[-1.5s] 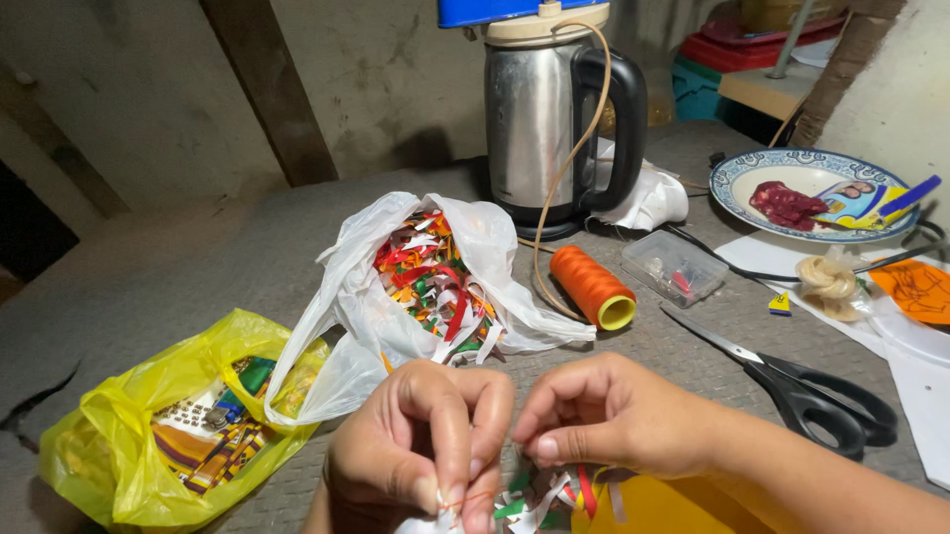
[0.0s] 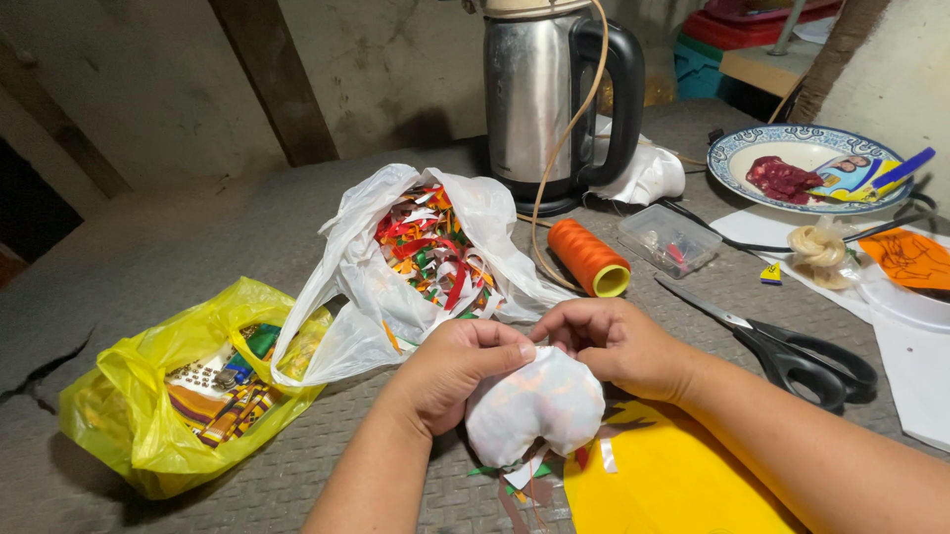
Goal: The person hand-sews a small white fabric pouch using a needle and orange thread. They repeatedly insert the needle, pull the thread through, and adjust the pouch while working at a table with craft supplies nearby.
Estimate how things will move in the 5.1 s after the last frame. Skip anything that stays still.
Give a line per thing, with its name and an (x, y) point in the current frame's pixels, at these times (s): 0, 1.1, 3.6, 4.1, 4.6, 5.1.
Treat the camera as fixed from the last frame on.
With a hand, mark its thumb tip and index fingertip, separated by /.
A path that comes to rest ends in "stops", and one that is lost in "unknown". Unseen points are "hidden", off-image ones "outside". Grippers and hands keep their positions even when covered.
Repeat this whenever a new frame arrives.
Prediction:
small white stuffed fabric pouch: (534, 405) (528, 415) (327, 357) (458, 376) (551, 379) (554, 373)
left hand: (527, 352)/(530, 352) (520, 363)/(526, 361) (273, 326)/(306, 309) (439, 321)/(446, 321) (549, 341)/(545, 336) (555, 344)/(548, 336)
right hand: (573, 374)/(535, 344) (585, 377)/(541, 353) outside (944, 187)/(937, 184) (590, 312)/(584, 307) (567, 334)/(561, 333)

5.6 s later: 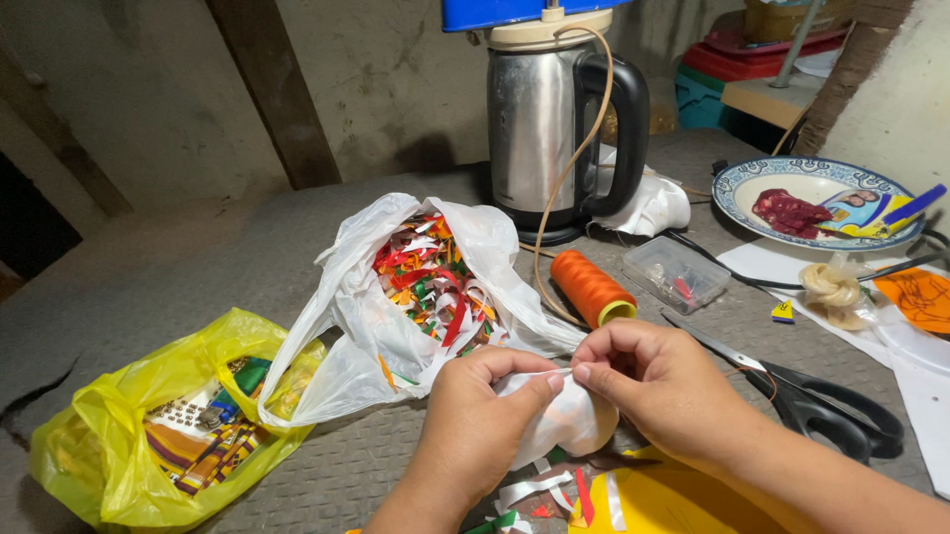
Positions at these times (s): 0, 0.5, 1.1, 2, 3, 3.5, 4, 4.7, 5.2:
small white stuffed fabric pouch: (564, 415) (568, 427) (570, 433) (568, 434) (571, 435) (563, 445) (568, 482) outside (552, 503)
sewing needle with orange thread: (566, 363) (576, 375) (576, 381) (577, 383) (572, 383) (566, 386) (616, 310) (859, 190) (702, 244)
left hand: (562, 383)/(557, 379) (563, 390)/(562, 383) (563, 395)/(562, 389) (562, 394)/(561, 390) (563, 395)/(565, 389) (559, 393)/(559, 386) (567, 424)/(568, 423) outside (563, 450)/(563, 445)
right hand: (581, 374)/(578, 373) (616, 373)/(582, 360) (599, 378)/(587, 375) (593, 383)/(585, 378) (597, 387)/(580, 384) (594, 395)/(575, 360) (665, 275)/(649, 282) (903, 182)/(897, 173) (727, 237)/(725, 227)

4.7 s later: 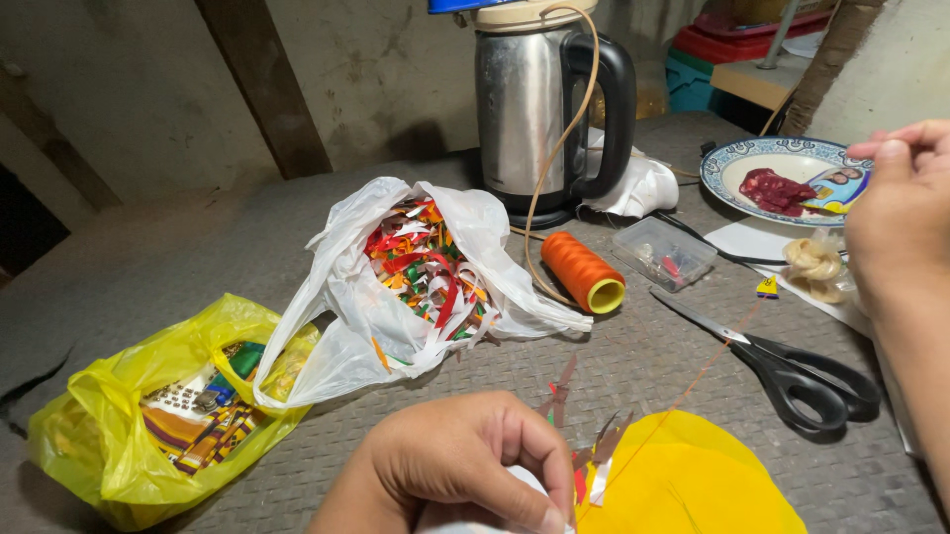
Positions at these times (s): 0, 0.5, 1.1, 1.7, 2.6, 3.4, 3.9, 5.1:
small white stuffed fabric pouch: (497, 512) (546, 474) (554, 420) (555, 421) (556, 422) (558, 426) (538, 440) (543, 461)
sewing needle with orange thread: (852, 160) (694, 218) (571, 370) (569, 373) (569, 377) (567, 380) (551, 378) (690, 212)
left hand: (550, 532)/(558, 519) (556, 423)/(556, 418) (551, 384)/(549, 380) (554, 389)/(551, 383) (553, 389)/(550, 386) (554, 392)/(554, 389) (546, 385)/(549, 383) (549, 414)/(549, 408)
right hand: (896, 151)/(891, 142) (720, 209)/(718, 199) (590, 360)/(582, 357) (589, 369)/(578, 365) (590, 371)/(583, 371) (576, 378)/(559, 365) (571, 402)/(563, 395) (724, 206)/(722, 199)

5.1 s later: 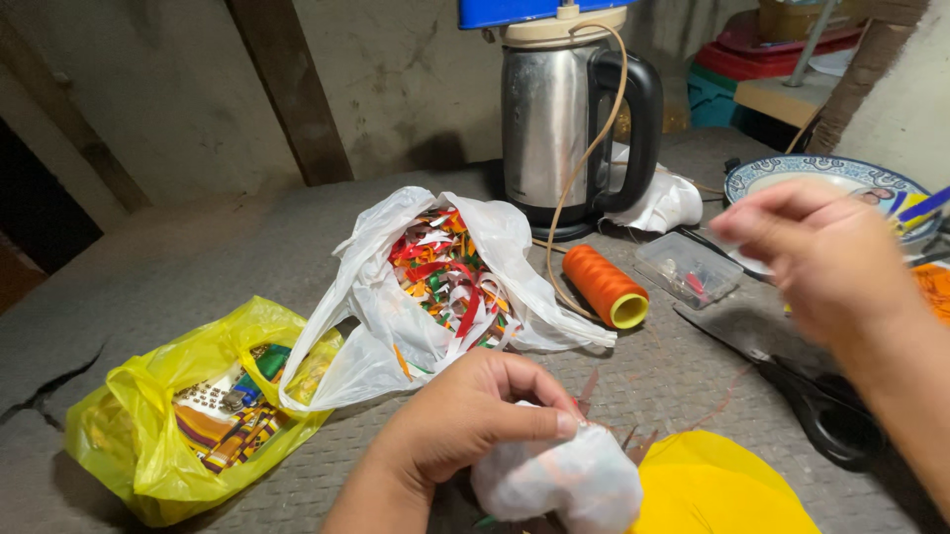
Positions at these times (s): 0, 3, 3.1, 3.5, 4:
small white stuffed fabric pouch: (561, 476) (548, 419) (545, 422) (555, 411) (562, 417)
right hand: (748, 225)/(746, 218) (572, 371)/(573, 370) (573, 373)/(574, 371) (580, 376)/(581, 373) (579, 381)/(580, 377)

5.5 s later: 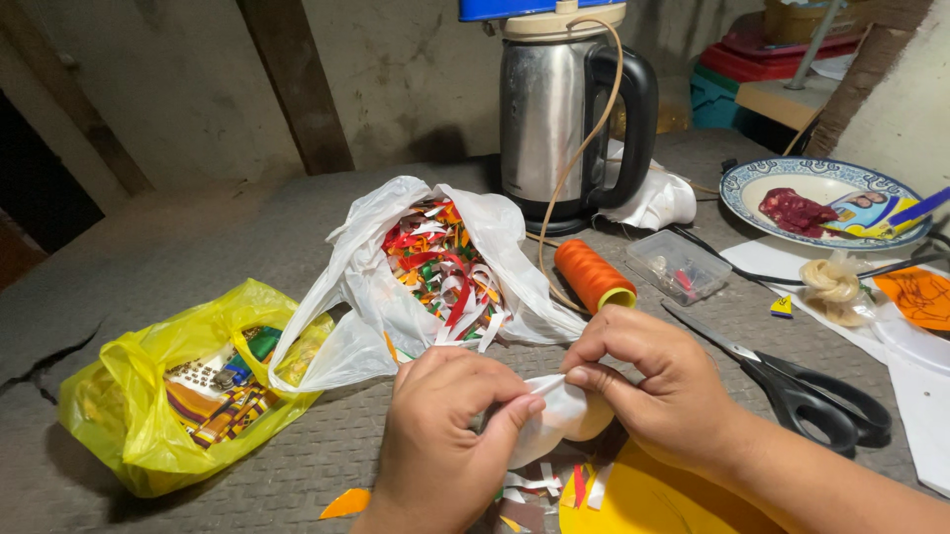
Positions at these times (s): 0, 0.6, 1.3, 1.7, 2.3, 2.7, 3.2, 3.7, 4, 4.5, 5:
small white stuffed fabric pouch: (555, 415) (547, 417) (556, 413) (555, 412) (541, 421) (541, 422) (551, 414) (560, 412) (566, 408) (580, 410) (585, 407)
left hand: (532, 405)/(519, 401) (522, 406)/(515, 371) (528, 405)/(523, 375) (537, 413)/(528, 387) (514, 411)/(513, 406) (512, 415)/(509, 398) (509, 392)/(511, 384) (548, 388)/(536, 370) (551, 385)/(543, 371) (561, 392)/(559, 376) (561, 394)/(560, 378)
right hand: (576, 379)/(579, 372) (582, 374)/(575, 372) (573, 380)/(573, 373) (571, 381)/(572, 376) (576, 384)/(572, 380) (576, 385)/(572, 380) (575, 382)/(573, 378) (575, 374)/(575, 367) (580, 370)/(583, 368) (585, 373)/(586, 372) (599, 361)/(588, 356)

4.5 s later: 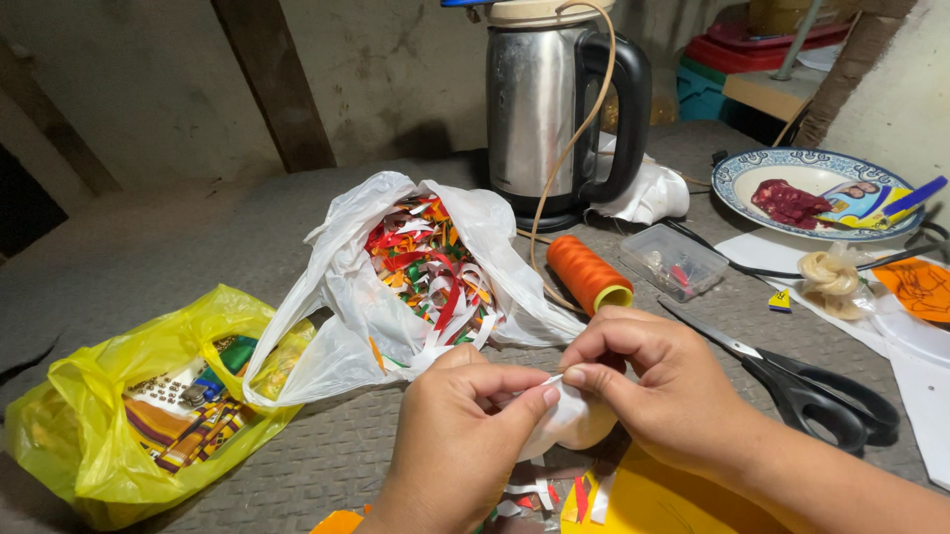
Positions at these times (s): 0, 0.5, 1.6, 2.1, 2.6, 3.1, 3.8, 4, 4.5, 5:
right hand: (575, 377)/(576, 375) (589, 363)/(578, 359) (585, 386)/(579, 373) (571, 383)/(575, 374) (603, 364)/(575, 355) (597, 373)/(582, 372) (598, 374)/(582, 374) (601, 374)/(582, 374) (605, 374)/(584, 381) (611, 383)/(557, 348)

